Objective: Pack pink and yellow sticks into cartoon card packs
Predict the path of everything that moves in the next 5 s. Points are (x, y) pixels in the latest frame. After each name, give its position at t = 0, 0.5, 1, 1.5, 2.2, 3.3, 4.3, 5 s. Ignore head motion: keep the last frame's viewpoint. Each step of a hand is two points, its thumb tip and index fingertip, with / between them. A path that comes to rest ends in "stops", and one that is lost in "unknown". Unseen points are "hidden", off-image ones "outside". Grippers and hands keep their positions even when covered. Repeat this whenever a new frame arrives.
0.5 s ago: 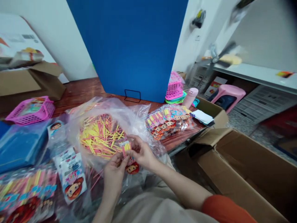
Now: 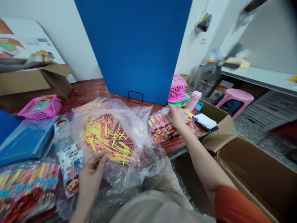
cartoon card pack: (72, 173) (72, 173) (72, 173) (71, 176) (87, 173) (105, 179) (104, 177) (103, 172)
bunch of pink and yellow sticks: hidden hidden hidden hidden (121, 144) (111, 137) (109, 142) (106, 159)
left hand: (107, 155)/(106, 154) (73, 169)/(64, 175) (75, 168)/(65, 174) (61, 171)/(64, 171) (89, 158)/(90, 165) (108, 159)/(111, 161) (108, 157)/(110, 159) (101, 157)/(107, 157)
right hand: (169, 114)/(168, 106) (123, 143)/(124, 144) (121, 156)/(122, 151) (119, 147)/(121, 149) (119, 144)/(118, 142) (110, 129)/(109, 136) (107, 138)/(105, 145) (104, 146)/(104, 147)

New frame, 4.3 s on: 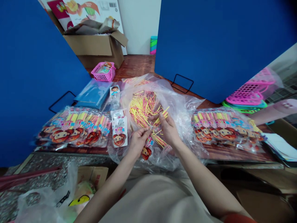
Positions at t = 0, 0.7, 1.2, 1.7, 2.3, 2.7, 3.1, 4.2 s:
cartoon card pack: (148, 146) (150, 142) (150, 143) (151, 141) (214, 122) hidden hidden hidden
bunch of pink and yellow sticks: (160, 118) (152, 132) (152, 133) (153, 131) (219, 111) hidden hidden hidden
left hand: (153, 130)/(152, 133) (149, 128)/(151, 130) (151, 128)/(153, 130) (158, 137)/(153, 136) (160, 132)/(156, 128) (122, 124)/(119, 124) (121, 125)/(113, 126) (114, 121)/(113, 122)
right hand: (161, 114)/(154, 119) (157, 120)/(153, 121) (153, 126)/(155, 128) (157, 123)/(157, 122) (228, 102)/(220, 103) (214, 104)/(211, 102) (158, 118)/(162, 119) (151, 116)/(153, 119)

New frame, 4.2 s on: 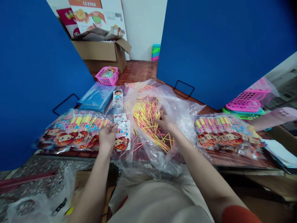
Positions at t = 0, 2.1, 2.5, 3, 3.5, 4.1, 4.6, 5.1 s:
cartoon card pack: (122, 136) (151, 150) (151, 151) (152, 150) (152, 147) (153, 150) (157, 148) (158, 146)
bunch of pink and yellow sticks: (159, 116) hidden (167, 120) (159, 130) (155, 136) (156, 140) (158, 137) (158, 135)
left hand: (119, 125)/(118, 126) (154, 135)/(153, 138) (157, 135)/(155, 138) (156, 134)/(155, 134) (155, 134)/(153, 132) (156, 135)/(155, 133) (164, 144)/(159, 142) (163, 143)/(160, 142)

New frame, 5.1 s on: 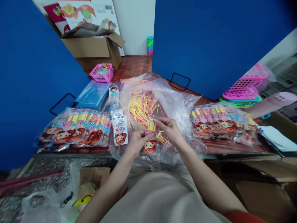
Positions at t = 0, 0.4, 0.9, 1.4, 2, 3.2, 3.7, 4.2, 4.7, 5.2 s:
cartoon card pack: (150, 138) (151, 136) (227, 114) hidden hidden hidden hidden hidden hidden hidden
cartoon card pack: (120, 131) (120, 131) (120, 131) (120, 131) (120, 131) (120, 131) (120, 131) (120, 131) (116, 133) (133, 133)
bunch of pink and yellow sticks: hidden hidden hidden hidden hidden hidden hidden hidden (148, 105) (161, 111)
left hand: (156, 135)/(154, 134) (158, 133)/(154, 133) (162, 134)/(157, 135) (129, 132)/(127, 131) (120, 140)/(120, 137) (121, 140)/(121, 139) (121, 130)/(114, 130) (115, 130)/(113, 131) (108, 125)/(110, 125) (132, 121)/(132, 126)
right hand: (154, 121)/(153, 124) (155, 123)/(154, 126) (229, 99)/(228, 103) (234, 105)/(235, 100) (161, 141)/(159, 142) (162, 143)/(159, 144) (147, 106)/(148, 111) (138, 103)/(141, 101) (146, 107)/(150, 111) (158, 111)/(158, 116)

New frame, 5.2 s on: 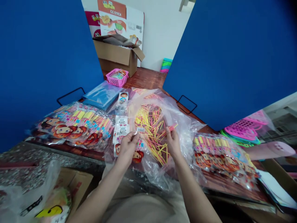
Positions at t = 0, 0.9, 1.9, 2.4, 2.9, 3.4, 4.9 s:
cartoon card pack: (138, 146) (147, 159) (148, 159) (150, 157) stops
bunch of pink and yellow sticks: (169, 130) (173, 126) (162, 133) (158, 139) (156, 143) (154, 147) (154, 145)
left hand: (141, 134)/(138, 138) (155, 144)/(153, 147) (153, 144)/(152, 145) (155, 144)/(153, 143) (153, 143)/(153, 144) (153, 142)/(153, 148) (160, 153)/(156, 151)
right hand: (166, 130)/(164, 134) (175, 123)/(172, 123) (160, 133)/(155, 133) (162, 131)/(156, 129) (164, 134)/(158, 130) (159, 140)/(159, 138) (160, 137)/(162, 146)

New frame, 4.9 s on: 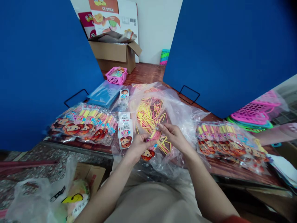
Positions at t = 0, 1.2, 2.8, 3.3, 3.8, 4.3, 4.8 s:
cartoon card pack: (150, 146) (71, 122) hidden hidden hidden hidden hidden
cartoon card pack: (126, 134) (126, 134) (125, 138) (136, 146) (145, 150) (144, 151) (146, 155)
bunch of pink and yellow sticks: hidden hidden hidden (157, 111) (166, 122) (170, 123) (169, 125)
left hand: (160, 142)/(157, 141) (85, 115)/(78, 110) (127, 127)/(126, 132) (138, 132)/(137, 135) (145, 135)/(145, 138) (148, 136)/(146, 138) (151, 138)/(150, 142)
right hand: (159, 127)/(162, 135) (150, 131)/(151, 133) unknown

